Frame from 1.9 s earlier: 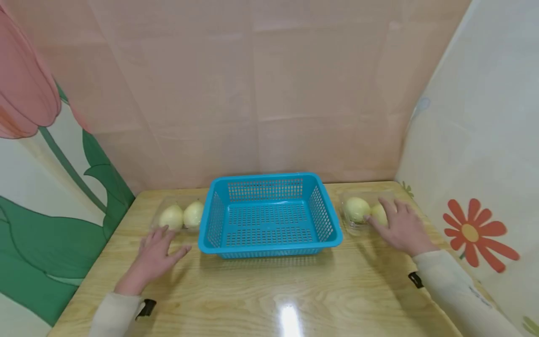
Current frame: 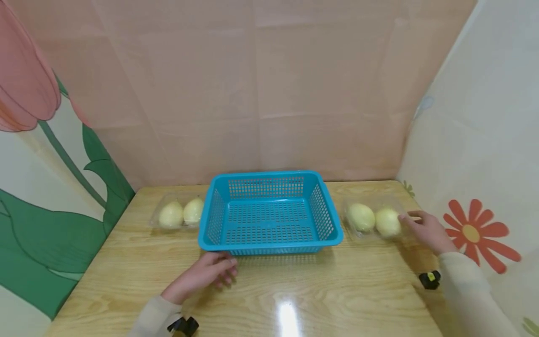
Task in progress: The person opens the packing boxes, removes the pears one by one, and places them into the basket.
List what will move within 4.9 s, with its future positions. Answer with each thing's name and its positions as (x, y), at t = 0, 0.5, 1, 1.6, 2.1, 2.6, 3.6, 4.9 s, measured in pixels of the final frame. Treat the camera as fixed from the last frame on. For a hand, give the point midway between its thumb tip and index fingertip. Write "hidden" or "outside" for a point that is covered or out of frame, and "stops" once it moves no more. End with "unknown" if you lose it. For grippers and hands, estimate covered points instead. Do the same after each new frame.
clear plastic clamshell box: (375, 217) (378, 234) (373, 258) (342, 276) (313, 282) (292, 281) (280, 268) (282, 263)
pale yellow pear: (388, 222) (393, 234) (386, 255) (358, 276) (329, 283) (307, 283) (295, 271) (298, 260)
pale yellow pear: (360, 218) (363, 236) (358, 262) (323, 276) (295, 278) (274, 273) (265, 261) (266, 253)
blue plastic basket: (269, 214) (269, 214) (269, 214) (269, 214) (269, 214) (269, 212) (267, 204) (267, 201)
left hand: (246, 264) (250, 263) (251, 263) (250, 261) (250, 259) (255, 269) (254, 265) (256, 271)
right hand: (416, 215) (417, 225) (409, 244) (383, 269) (361, 283) (341, 286) (326, 276) (263, 284)

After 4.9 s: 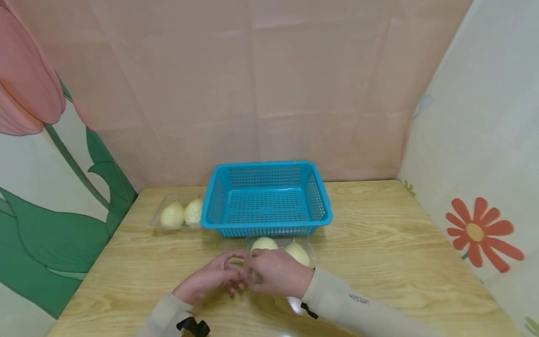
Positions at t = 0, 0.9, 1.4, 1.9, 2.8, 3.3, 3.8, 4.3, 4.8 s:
left hand: (255, 268) (256, 275) (256, 277) (255, 278) (255, 279) (255, 279) (255, 275) stops
right hand: (261, 281) (259, 283) (263, 283) (260, 283) (263, 284) (263, 284) (260, 280) (269, 278) (281, 276)

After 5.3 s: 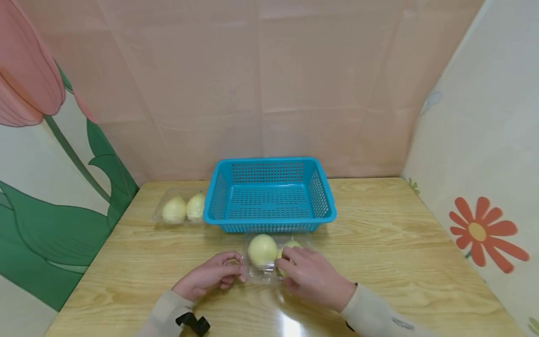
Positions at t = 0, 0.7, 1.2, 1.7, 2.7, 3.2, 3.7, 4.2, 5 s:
right hand: (293, 274) (298, 270) (299, 267) (301, 265) (306, 238) (310, 264) (301, 262) (301, 263) (302, 268)

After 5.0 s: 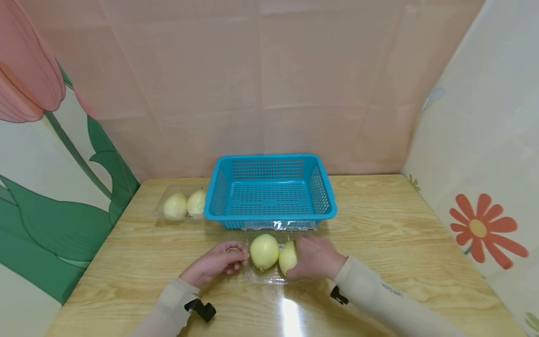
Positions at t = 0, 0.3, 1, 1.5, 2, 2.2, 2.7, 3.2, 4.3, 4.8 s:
pale yellow pear: (292, 258) (292, 258) (296, 258) (304, 259) (315, 257) (321, 256) (330, 243) (338, 214) (316, 184) (309, 180)
right hand: (302, 264) (301, 262) (306, 260) (315, 260) (325, 258) (331, 258) (341, 244) (348, 214) (327, 184) (318, 181)

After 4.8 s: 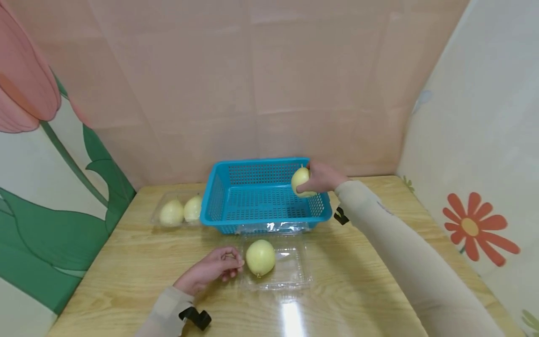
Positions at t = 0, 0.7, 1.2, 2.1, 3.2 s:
pale yellow pear: (303, 183) (304, 183) (301, 190) (298, 203) (300, 202)
right hand: (312, 184) (313, 184) (310, 189) (311, 203) (308, 167)

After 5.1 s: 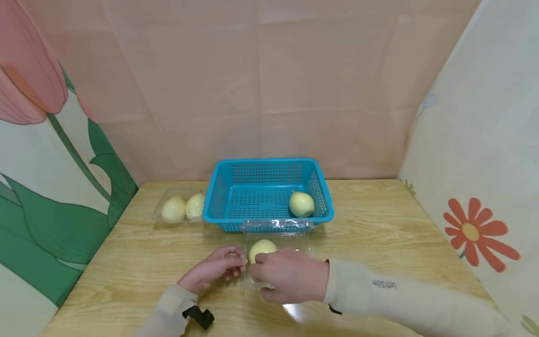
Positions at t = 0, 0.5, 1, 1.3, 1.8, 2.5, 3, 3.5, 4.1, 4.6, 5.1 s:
pale yellow pear: (263, 256) (262, 257) (261, 258) (261, 259) (262, 263) (264, 267) (264, 267) (266, 266) (269, 269) (274, 269) (280, 268)
right hand: (272, 287) (272, 263) (271, 262) (270, 263) (271, 265) (276, 271) (274, 270) (276, 269) (280, 273) (285, 274) (291, 274)

